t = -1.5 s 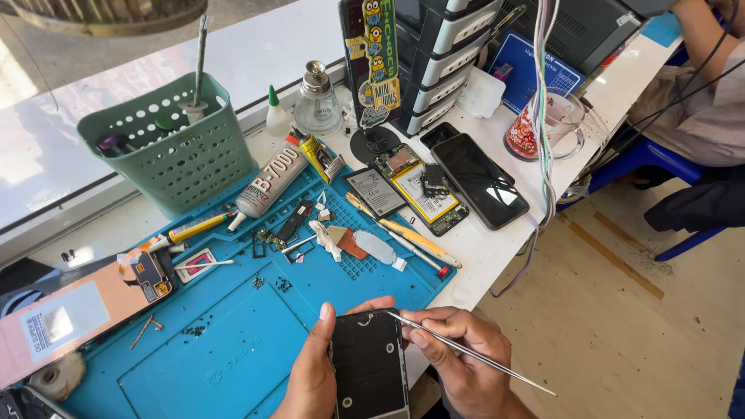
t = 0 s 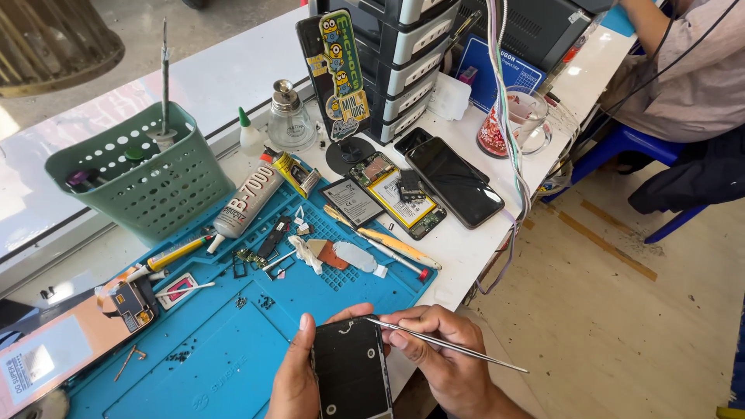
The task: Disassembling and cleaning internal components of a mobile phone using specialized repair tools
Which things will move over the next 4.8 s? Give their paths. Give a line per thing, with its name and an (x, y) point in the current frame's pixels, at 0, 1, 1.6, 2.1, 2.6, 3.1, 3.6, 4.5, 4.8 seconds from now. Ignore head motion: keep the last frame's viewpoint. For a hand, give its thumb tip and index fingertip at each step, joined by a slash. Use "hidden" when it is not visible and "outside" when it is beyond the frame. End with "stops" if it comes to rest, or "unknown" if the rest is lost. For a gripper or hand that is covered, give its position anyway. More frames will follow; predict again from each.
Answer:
black phone frame: (353, 384) (359, 399) (349, 381) (333, 349) (330, 345) (329, 341) (330, 344) (337, 366) (341, 366)
metal tweezers: (447, 345) (456, 347) (445, 319) (434, 282) (448, 283) (440, 290) (453, 283) (416, 305) (412, 274)
left hand: (310, 309)/(370, 306) (319, 314)/(381, 315) (312, 303)/(371, 307) (287, 299)/(352, 296) (285, 300)/(350, 296) (285, 296)/(349, 292) (286, 298)/(349, 292) (289, 294)/(353, 291) (292, 295)/(364, 293)
right hand: (395, 336)/(400, 334) (407, 344)/(409, 342) (395, 322)/(400, 323) (404, 292)/(393, 288) (418, 298)/(402, 297) (426, 297)/(400, 302) (429, 308)/(414, 311) (391, 307)/(381, 325) (368, 299)/(372, 293)

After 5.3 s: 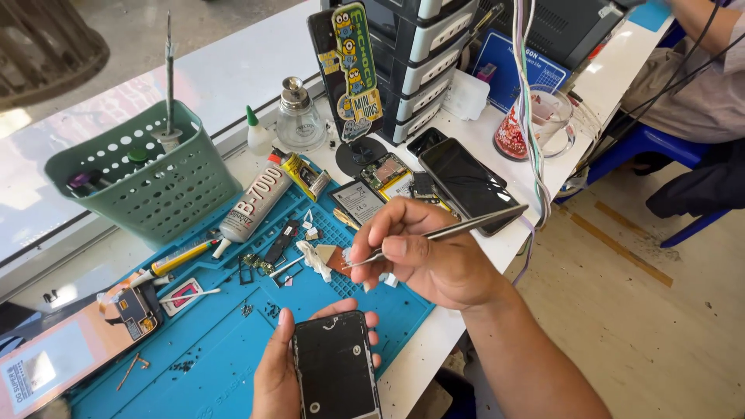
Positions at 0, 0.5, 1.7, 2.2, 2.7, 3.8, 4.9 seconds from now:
black phone frame: (336, 377) (333, 396) (332, 393) (332, 398) (334, 401) (339, 403) (343, 403)
metal tweezers: (435, 235) (461, 270) (428, 305) (430, 302) (429, 312) (423, 327) (401, 357)
right hand: (387, 246)/(378, 242) (404, 290)/(396, 286) (367, 316)/(370, 307) (377, 326)/(378, 309) (377, 337)/(381, 317) (370, 338)/(372, 327) (355, 337)/(352, 330)

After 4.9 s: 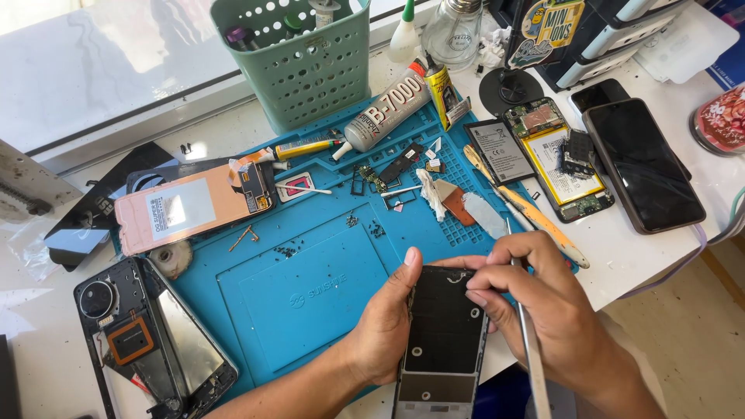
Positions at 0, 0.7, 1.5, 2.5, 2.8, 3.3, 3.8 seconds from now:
metal tweezers: (527, 332) (703, 295) (521, 234) (516, 242) stops
yellow-orange toothbrush: (525, 207) (525, 207) (525, 207) (530, 206) (530, 250) (528, 287) (581, 286)
left hand: (417, 248)/(485, 264) (415, 244)/(445, 260) (449, 282)/(438, 276) (452, 283)/(441, 276) (449, 280)/(438, 273) (453, 289)/(445, 278) (446, 278)/(433, 270)
right hand: (479, 292)/(475, 283) (564, 274)/(591, 272) (522, 240)/(530, 228) (554, 221)/(540, 210) (558, 272)/(531, 254) (552, 302)/(526, 285) (608, 297)/(580, 278)

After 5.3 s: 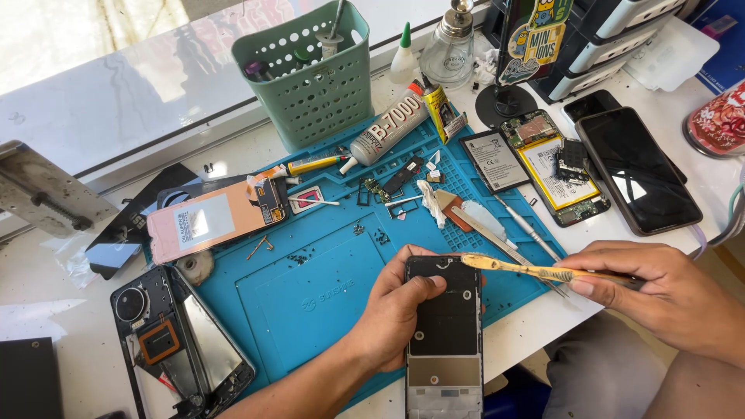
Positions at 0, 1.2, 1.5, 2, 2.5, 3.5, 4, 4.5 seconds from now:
black phone frame: (443, 340) (447, 345) (442, 338) (444, 342) (439, 326) (433, 325) stops
yellow-orange toothbrush: (549, 274) (514, 279) (549, 270) (505, 277) (543, 278) (554, 273) (518, 267) (512, 268)
left hand: (443, 281)/(435, 265) (448, 289)/(441, 273) (443, 283)/(435, 265) (447, 288)/(438, 276) (428, 269)/(420, 255) (426, 268)/(417, 253) (429, 269)/(423, 257) (429, 271)/(422, 260)
right hand: (576, 286)/(551, 272) (533, 291)/(509, 275) (572, 283)/(552, 267) (527, 291)/(511, 274) (569, 292)/(547, 277) (579, 288)/(553, 267) (544, 282)/(523, 260) (538, 283)/(510, 259)

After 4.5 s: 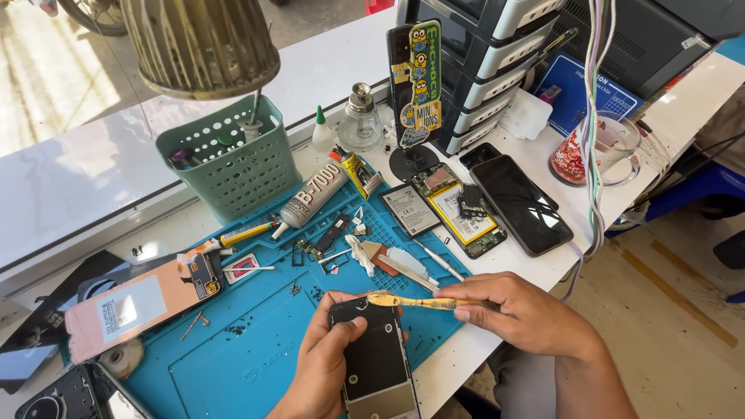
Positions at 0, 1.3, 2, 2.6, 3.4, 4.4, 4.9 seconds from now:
black phone frame: (372, 368) (373, 369) (381, 378) (384, 384) (385, 386) (382, 399) (387, 408)
yellow-orange toothbrush: (433, 303) (424, 336) (428, 333) (450, 323) (472, 362) (431, 262) (433, 272)
left hand: (363, 318)/(357, 308) (347, 311)/(348, 300) (359, 317)/(361, 309) (365, 310)/(365, 313) (364, 311)/(367, 310) (375, 325)/(380, 318) (369, 346)/(394, 326)
right hand: (455, 312)/(432, 294) (459, 354)/(428, 322) (463, 347)/(429, 327) (474, 342)/(450, 308) (496, 381)/(460, 344) (448, 278)/(437, 250) (411, 336)/(405, 343)

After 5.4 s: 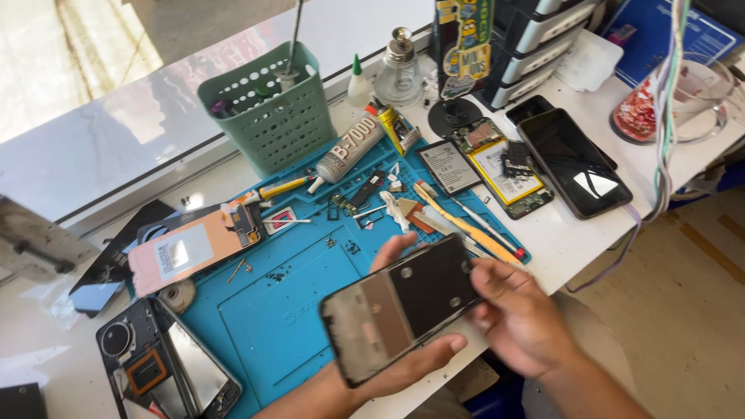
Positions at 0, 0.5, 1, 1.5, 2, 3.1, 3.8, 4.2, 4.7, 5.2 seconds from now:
black phone frame: (402, 308) (375, 305) (383, 301) (381, 285) (381, 284) (389, 294) stops
metal tweezers: (456, 237) (456, 237) (448, 235) (520, 247) (521, 308) (510, 323) (510, 321) (511, 322) (510, 324) (493, 328)
left hand: (461, 340)/(416, 235) (416, 301)/(396, 254) (415, 306)/(406, 255) (412, 295)/(400, 247) (413, 294)/(401, 248) (423, 301)/(411, 251) stops
right hand: (476, 277)/(472, 267) (481, 275)/(475, 256) (465, 254)/(484, 252) (494, 288)/(529, 244) (476, 299)/(494, 289) (467, 305)/(482, 310) (470, 306)/(482, 309) (470, 307)/(483, 309) (469, 308)/(483, 311) (460, 308)/(475, 318)

